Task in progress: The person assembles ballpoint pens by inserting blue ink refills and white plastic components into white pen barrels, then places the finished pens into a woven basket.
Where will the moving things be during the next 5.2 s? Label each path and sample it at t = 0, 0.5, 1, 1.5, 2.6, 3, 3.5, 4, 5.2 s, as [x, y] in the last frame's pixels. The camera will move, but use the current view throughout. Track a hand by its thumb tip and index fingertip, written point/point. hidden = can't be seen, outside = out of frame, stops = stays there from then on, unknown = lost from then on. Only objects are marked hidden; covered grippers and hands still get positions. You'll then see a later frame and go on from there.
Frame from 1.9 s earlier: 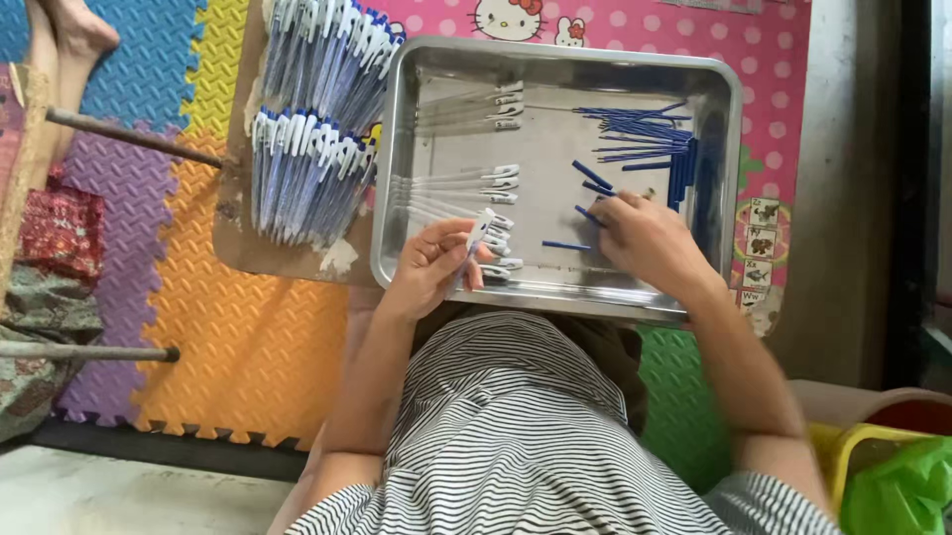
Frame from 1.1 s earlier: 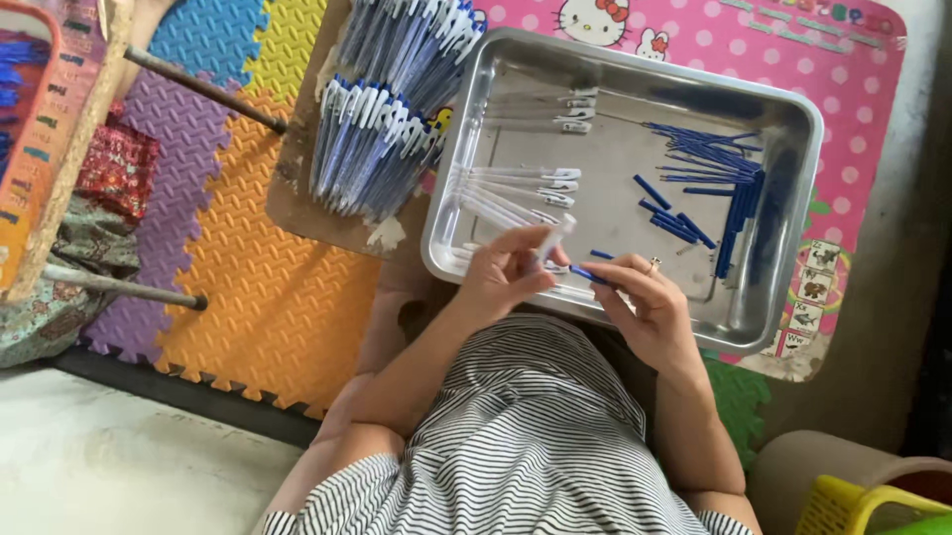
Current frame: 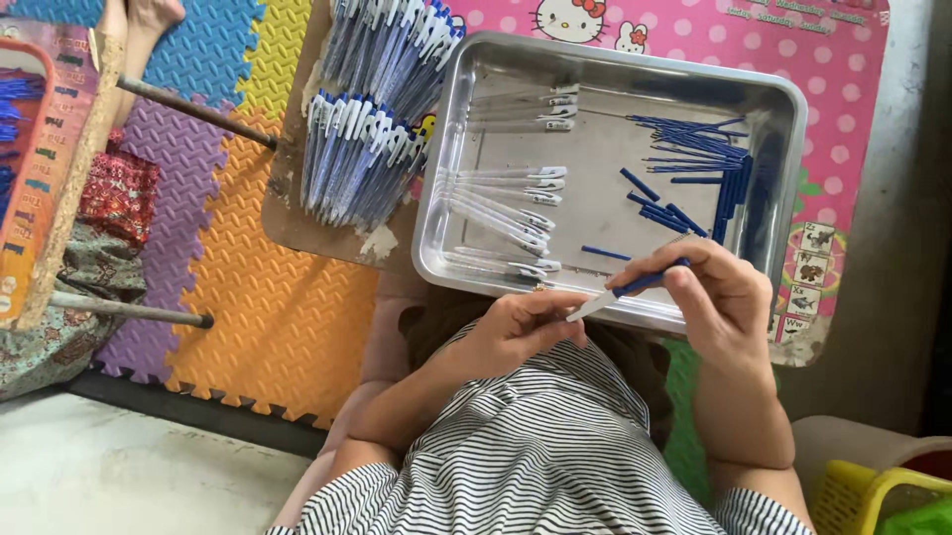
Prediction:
clear pen barrel with white clip: [585, 309] [596, 311] [616, 305] [614, 300] [594, 287] [586, 289] [374, 168] hidden hidden
short blue pen plunger: [649, 278] [639, 278] [663, 260] [643, 263] [621, 256] [613, 259] hidden hidden hidden
left hand: [572, 329]/[597, 300] [577, 334]/[603, 300] [591, 351]/[641, 329] [598, 344]/[634, 324] [581, 321]/[600, 312] [569, 318]/[592, 309] [395, 203]/[386, 173] [395, 187]/[410, 164] [545, 140]/[547, 142]
right hand: [668, 271]/[642, 266] [639, 278]/[614, 280] [679, 280]/[650, 225] [598, 329]/[624, 224] [579, 292]/[575, 276] [562, 305]/[565, 247] [613, 321]/[613, 294] [612, 317]/[612, 300] [639, 315]/[638, 292]

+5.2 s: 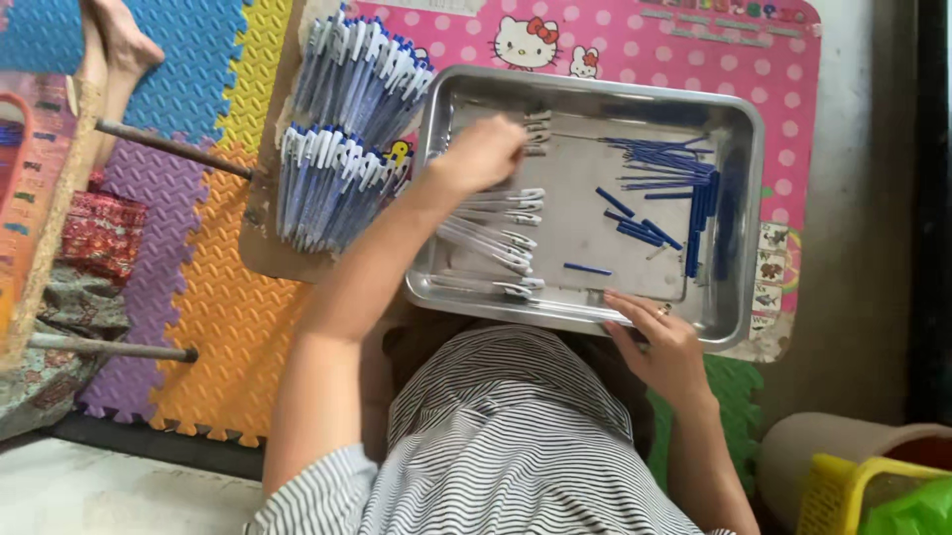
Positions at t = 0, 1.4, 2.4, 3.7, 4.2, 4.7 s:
thin blue ink refill: hidden [654, 294] [585, 289] [624, 280] [616, 288] [534, 245]
clear pen barrel with white clip: hidden hidden hidden [483, 272] [512, 288] [503, 306]
left hand: [510, 163]/[512, 164] [535, 287]/[536, 274] [554, 298]/[556, 277] [513, 266]/[510, 263] [521, 296]/[522, 287] [510, 303]/[517, 273]
right hand: [606, 325]/[603, 303] [629, 308]/[639, 283] [570, 294]/[571, 286] [627, 286]/[625, 276] [593, 290]/[591, 286] [527, 261]/[551, 198]

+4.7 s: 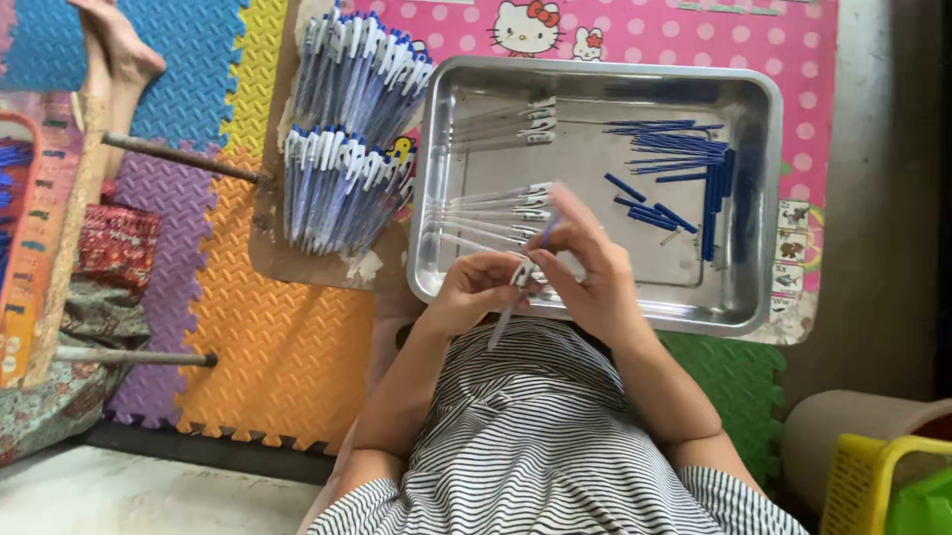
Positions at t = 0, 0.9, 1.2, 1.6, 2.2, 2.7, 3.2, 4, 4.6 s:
clear pen barrel with white clip: [513, 300] [504, 247] [539, 261] [542, 277] [557, 315] [568, 331] [576, 321] [591, 308] [565, 305]
short blue pen plunger: [591, 257] [594, 254] [571, 267] [591, 278] [634, 274] [618, 308] [612, 293] [613, 280] [592, 280]
left hand: [520, 297]/[525, 266] [528, 269]/[527, 233] [567, 282]/[557, 269] [572, 307]/[569, 277] [555, 339]/[586, 309] [557, 349]/[581, 310] [570, 355]/[597, 295] [571, 344]/[599, 309] [551, 328]/[572, 318]
right hand: [536, 255]/[557, 188] [607, 267]/[607, 255] [566, 296]/[562, 281] [607, 273]/[598, 262] [666, 266]/[659, 258] [622, 313]/[614, 296] [602, 300]/[586, 294] [561, 327]/[582, 244] [634, 293]/[566, 255]

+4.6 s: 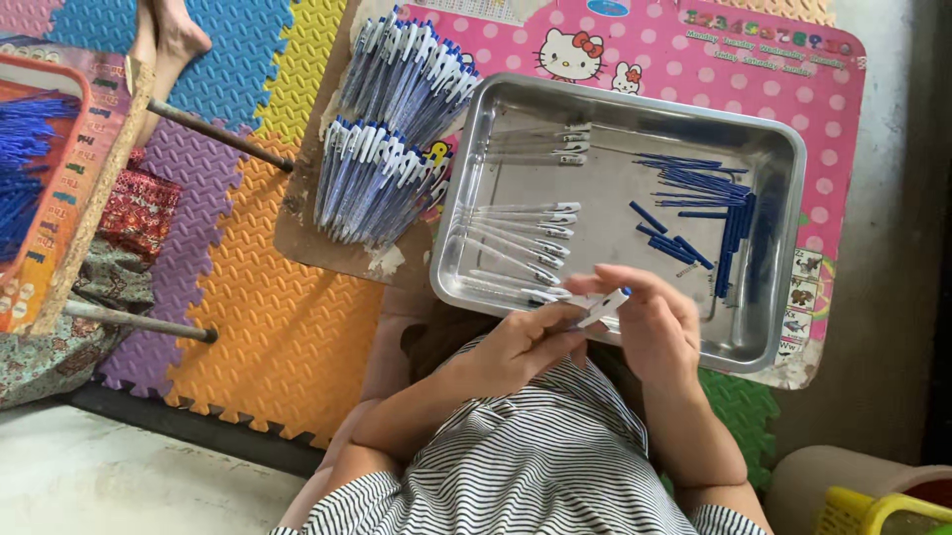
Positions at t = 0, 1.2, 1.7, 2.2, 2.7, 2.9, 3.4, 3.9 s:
clear pen barrel with white clip: [593, 314] [592, 296] [597, 297] [609, 322] [605, 315] [609, 313] [607, 330] [628, 301]
short blue pen plunger: [625, 291] [624, 270] [624, 268] hidden hidden hidden hidden hidden
left hand: [576, 334]/[598, 328] [576, 324]/[603, 325] [579, 331]/[600, 338] [578, 339]/[601, 353] [579, 322]/[597, 300] [579, 327]/[603, 307] [595, 324]/[630, 349] [610, 283]/[681, 298]
right hand: [666, 308]/[600, 266] [637, 282]/[611, 259] [676, 274]/[659, 274] [646, 298]/[652, 327] [648, 303]/[662, 326] [653, 300]/[657, 322] [662, 291]/[652, 303] [717, 231]/[682, 229]

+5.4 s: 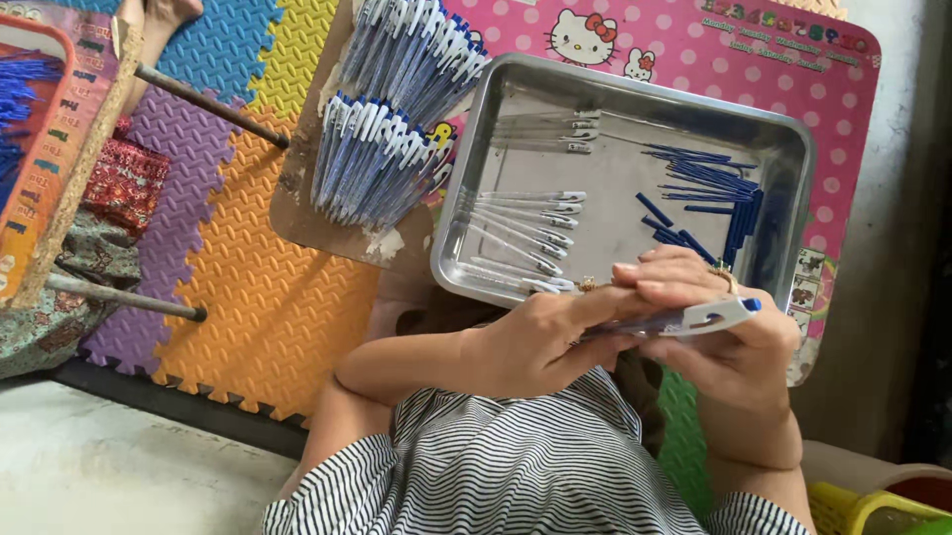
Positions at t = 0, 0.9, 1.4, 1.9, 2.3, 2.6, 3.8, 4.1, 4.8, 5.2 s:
clear pen barrel with white clip: [672, 321] [660, 293] [661, 312] [664, 308] [659, 306] [655, 305] [632, 299] [624, 302] [620, 279] [349, 152]
short blue pen plunger: [750, 305] [712, 256] [715, 295] [725, 280] [716, 275] [712, 270] [676, 270] [668, 264] [653, 250] hidden
left hand: [620, 343]/[654, 300] [617, 337]/[662, 299] [616, 335]/[645, 291] [611, 342]/[666, 318] [614, 342]/[666, 320] [614, 340]/[663, 317] [601, 327]/[633, 297] [598, 327]/[631, 292] [590, 320]/[620, 283] [359, 168]/[349, 134]
right hand: [641, 348]/[645, 286] [635, 330]/[628, 281] [632, 327]/[663, 267] [743, 278]/[709, 259] [724, 274]/[715, 260] [724, 271]/[711, 264] [719, 285]/[621, 244] [682, 277]/[602, 259] [583, 300]/[589, 227] [696, 289]/[718, 250]

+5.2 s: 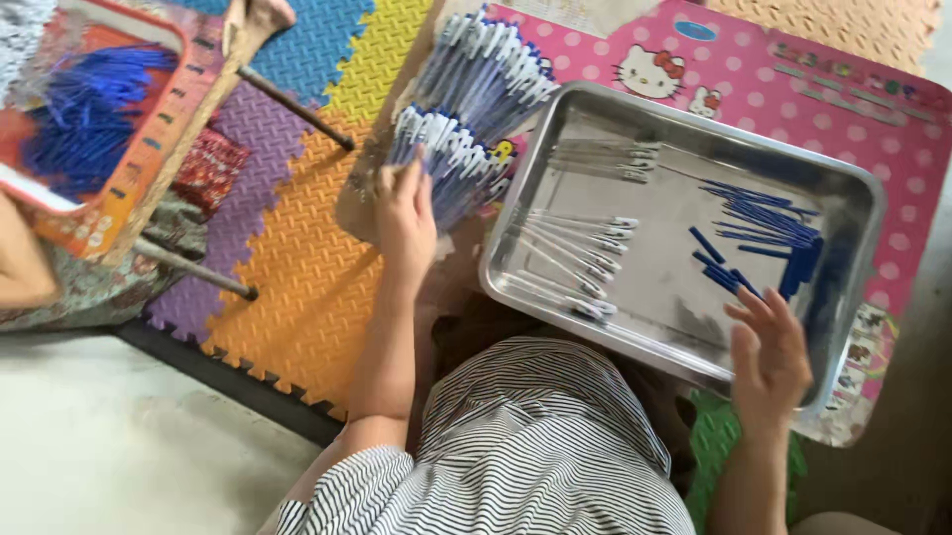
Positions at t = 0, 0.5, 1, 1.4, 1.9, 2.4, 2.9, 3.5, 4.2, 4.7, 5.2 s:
thin blue ink refill: hidden hidden hidden hidden hidden hidden hidden [827, 357] [786, 401] [726, 361] [788, 354]
small metal pen spring: hidden hidden hidden hidden hidden [657, 253] [642, 244] [679, 317] [670, 352] [663, 350] [730, 344]
left hand: [423, 175]/[419, 144] [428, 168]/[425, 142] [597, 223]/[604, 223] [560, 280]/[575, 270] [635, 320]/[640, 304] [652, 262]/[658, 250] [640, 252]/[643, 239] [658, 324]/[671, 317] [653, 354]/[659, 323] [673, 352]/[689, 332] [576, 265]/[580, 246]
right hand: [740, 329]/[767, 293] [736, 326]/[755, 294] [791, 339]/[798, 317] [784, 335]/[787, 317] [779, 335]/[781, 319] [763, 246]/[758, 239] [757, 239]/[754, 240] [818, 335]/[812, 318] [788, 404]/[777, 390] [725, 368]/[714, 359] [803, 357]/[793, 349]

